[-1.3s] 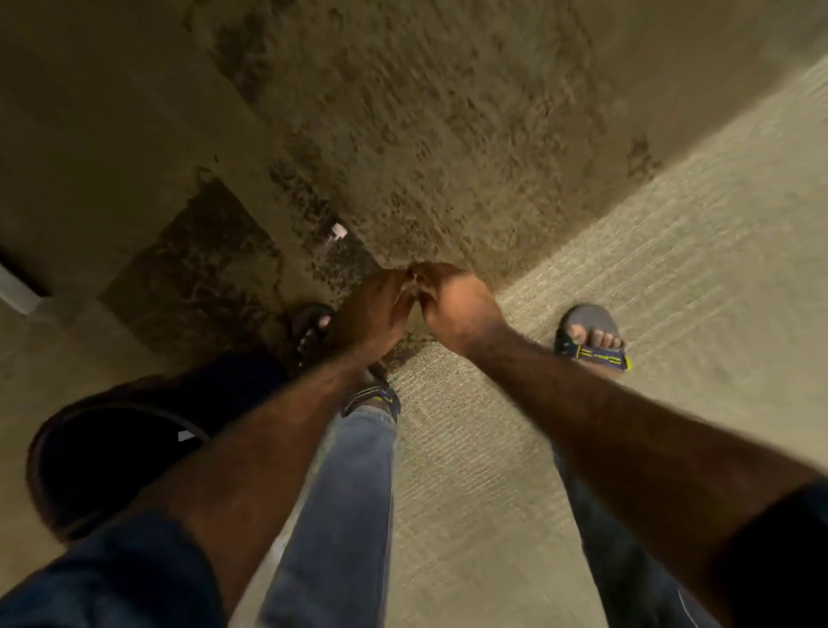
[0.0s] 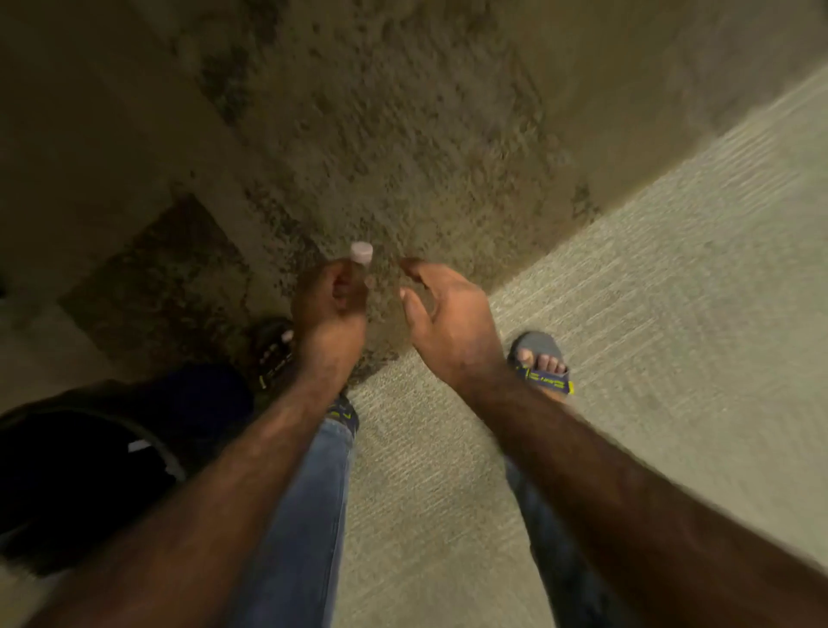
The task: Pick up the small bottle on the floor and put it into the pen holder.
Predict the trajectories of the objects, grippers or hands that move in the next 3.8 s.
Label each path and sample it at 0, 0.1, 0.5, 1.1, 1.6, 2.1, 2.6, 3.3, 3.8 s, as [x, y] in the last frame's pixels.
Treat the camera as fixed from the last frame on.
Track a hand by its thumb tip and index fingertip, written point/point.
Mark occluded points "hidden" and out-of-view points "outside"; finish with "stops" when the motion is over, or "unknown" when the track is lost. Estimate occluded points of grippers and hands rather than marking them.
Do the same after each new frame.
right hand: [412, 292]/[410, 271] [429, 283]/[424, 247] unknown

